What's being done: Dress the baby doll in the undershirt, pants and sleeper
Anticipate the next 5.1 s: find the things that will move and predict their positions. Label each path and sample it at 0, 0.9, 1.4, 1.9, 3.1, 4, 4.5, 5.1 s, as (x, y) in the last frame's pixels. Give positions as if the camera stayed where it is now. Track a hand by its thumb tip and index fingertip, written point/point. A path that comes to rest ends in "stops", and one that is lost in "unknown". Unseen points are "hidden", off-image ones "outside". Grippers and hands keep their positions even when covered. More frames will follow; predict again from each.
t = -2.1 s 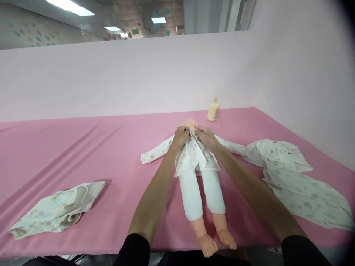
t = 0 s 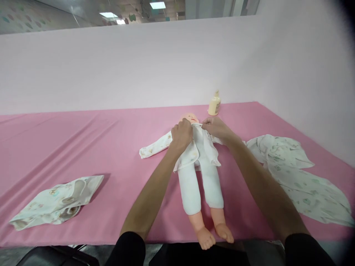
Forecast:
left hand: (187, 128)/(187, 128) (174, 126)/(177, 127) (192, 125)/(191, 130) (192, 128)/(193, 131) (192, 130)/(189, 133) (192, 130)/(193, 132) (192, 129)/(192, 132) (194, 132)/(191, 135)

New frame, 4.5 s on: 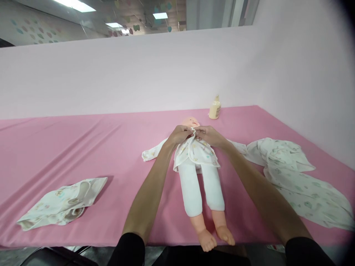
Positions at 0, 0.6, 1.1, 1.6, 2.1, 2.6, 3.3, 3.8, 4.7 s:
left hand: (194, 132)/(193, 135) (196, 135)/(192, 138) (195, 132)/(192, 134) (192, 131)/(192, 135) (192, 128)/(192, 132) (187, 135)/(187, 134) (181, 153)/(184, 155) (192, 155)/(192, 154) (188, 146)/(189, 144)
right hand: (196, 134)/(191, 135) (196, 134)/(190, 133) (196, 131)/(193, 136) (196, 130)/(193, 136) (196, 137)/(190, 127) (186, 145)/(191, 129) (202, 136)/(200, 129) (204, 143)/(202, 141) (205, 144)/(212, 144)

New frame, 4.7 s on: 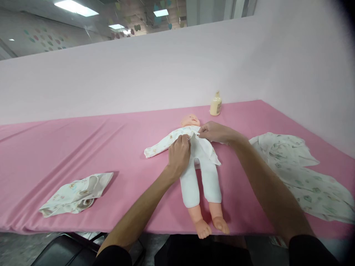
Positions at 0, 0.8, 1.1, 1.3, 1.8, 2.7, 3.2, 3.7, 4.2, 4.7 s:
left hand: (186, 143)/(187, 140) (189, 144)/(192, 143) (190, 144)/(192, 146) (189, 144)/(192, 146) (189, 143)/(190, 147) (191, 145)/(192, 148) (189, 141)/(192, 145) (191, 139)/(189, 147) stops
right hand: (201, 140)/(208, 140) (201, 142)/(207, 139) (201, 145)/(204, 146) (200, 141)/(200, 146) (194, 141)/(195, 143) (196, 144)/(199, 150) (203, 148)/(196, 151) (198, 155)/(192, 150) (199, 157)/(191, 153) (197, 153)/(189, 147)

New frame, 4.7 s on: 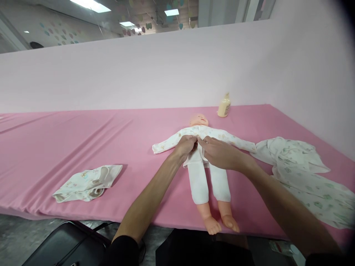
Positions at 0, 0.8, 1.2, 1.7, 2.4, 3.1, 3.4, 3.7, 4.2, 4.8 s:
left hand: (199, 138)/(199, 144) (198, 139)/(199, 142) (197, 141)/(199, 145) (201, 139)/(201, 146) (201, 139)/(201, 142) (201, 143)/(201, 148) (203, 140)/(201, 145) (203, 140)/(203, 143) (212, 147)/(205, 147) (207, 142)/(204, 150)
right hand: (209, 151)/(199, 145) (202, 154)/(194, 137) (205, 153)/(195, 141) (209, 157)/(198, 142) (209, 155)/(200, 140) (209, 157)/(198, 144) (211, 157)/(200, 140) (209, 146)/(208, 138) (206, 142)/(208, 143) (208, 141)/(207, 141)

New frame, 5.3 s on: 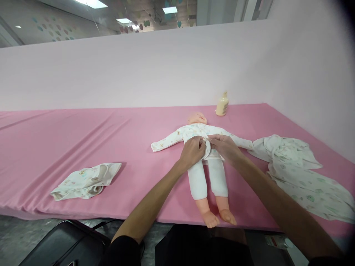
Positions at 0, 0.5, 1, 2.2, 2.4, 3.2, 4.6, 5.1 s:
left hand: (202, 143)/(200, 148) (202, 141)/(202, 143) (201, 144)/(203, 144) (201, 140)/(205, 144) (202, 139)/(204, 144) (198, 136)/(197, 143) (200, 140)/(200, 145) (201, 140)/(199, 146)
right hand: (207, 139)/(205, 139) (207, 139)/(205, 138) (206, 141)/(204, 141) (204, 138)/(205, 138) (203, 139)/(203, 139) (204, 143)/(200, 138) (205, 146)/(197, 137) (206, 147)/(196, 137)

